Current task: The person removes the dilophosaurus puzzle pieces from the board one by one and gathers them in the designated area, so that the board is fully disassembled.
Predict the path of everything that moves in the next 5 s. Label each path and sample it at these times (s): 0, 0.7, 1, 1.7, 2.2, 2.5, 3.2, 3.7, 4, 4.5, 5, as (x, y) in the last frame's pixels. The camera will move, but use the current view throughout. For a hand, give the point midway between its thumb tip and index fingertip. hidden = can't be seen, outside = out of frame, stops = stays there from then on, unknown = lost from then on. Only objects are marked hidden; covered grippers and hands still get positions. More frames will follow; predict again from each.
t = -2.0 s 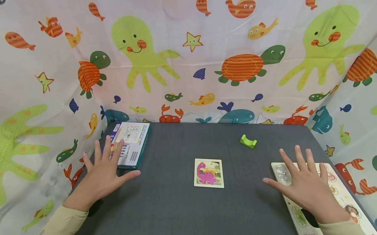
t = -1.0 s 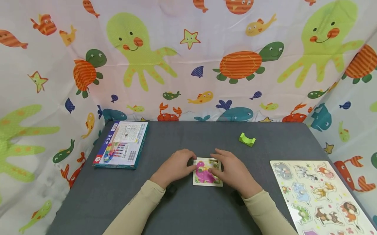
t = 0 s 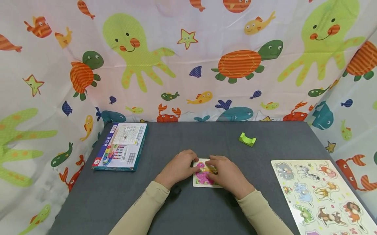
pink dinosaur head corner piece: (200, 164) (200, 164) (200, 164) (200, 164) (200, 164) (199, 163) (164, 154) stops
left hand: (200, 165) (201, 165) (201, 164) (201, 164) (201, 163) (198, 158) (165, 151) (163, 153) (166, 149) (202, 163) (205, 165)

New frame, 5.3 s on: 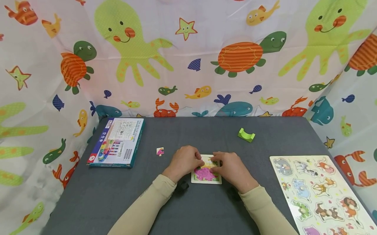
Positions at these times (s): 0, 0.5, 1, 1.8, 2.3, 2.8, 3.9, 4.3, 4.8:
cream jigsaw piece with pink tab: (206, 161) (206, 161) (206, 160) (201, 156) (173, 147) stops
left hand: (203, 162) (203, 162) (204, 159) (199, 153) (171, 145) (171, 146) (212, 161) stops

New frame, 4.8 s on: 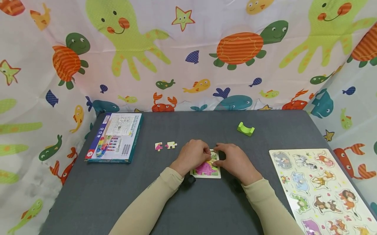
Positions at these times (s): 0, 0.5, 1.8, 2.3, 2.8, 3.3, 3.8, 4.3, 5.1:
cream and green corner piece: (214, 155) (196, 144) (184, 143) stops
pink and green edge piece: (199, 165) (199, 165) (199, 165) (199, 165) (199, 165) (198, 162) (198, 161) (197, 160) (158, 161)
left hand: (211, 156) (195, 147) (197, 160) (198, 162) (197, 162) (197, 161) (198, 158) (196, 157) (158, 157)
right hand: (215, 156) (215, 156) (209, 161) stops

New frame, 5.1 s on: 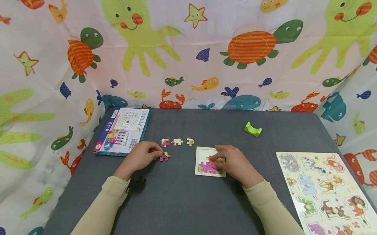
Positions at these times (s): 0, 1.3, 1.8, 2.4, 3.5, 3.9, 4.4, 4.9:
pink and yellow cross-shaped piece: (210, 163) (210, 163) (210, 163) (212, 161) (207, 158) (179, 155) (174, 157) (174, 156)
left hand: (164, 153) (209, 156) (213, 158) (213, 158) (208, 150) (181, 148) (175, 150) (177, 148)

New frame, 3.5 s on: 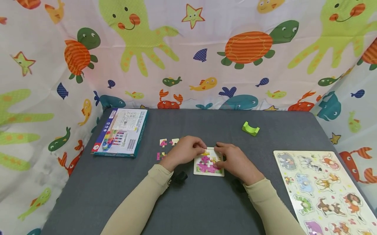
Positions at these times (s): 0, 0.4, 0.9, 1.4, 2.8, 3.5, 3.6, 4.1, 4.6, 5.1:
pink and yellow cross-shaped piece: (205, 157) (177, 155) (172, 157) stops
left hand: (206, 150) (179, 148) (174, 150) (175, 148) (218, 159) stops

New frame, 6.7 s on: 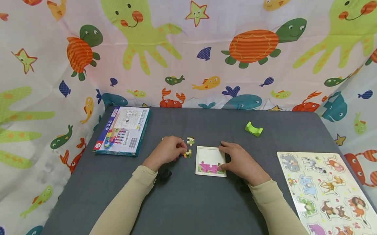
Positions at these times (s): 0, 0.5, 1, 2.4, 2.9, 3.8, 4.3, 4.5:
pink and green corner piece: (202, 168) (202, 168) (202, 168) (203, 168) (202, 167) (169, 165) (161, 168) (160, 168)
left hand: (188, 150) (196, 153) (205, 163) (205, 166) (205, 163) (171, 159) (163, 162) (162, 162)

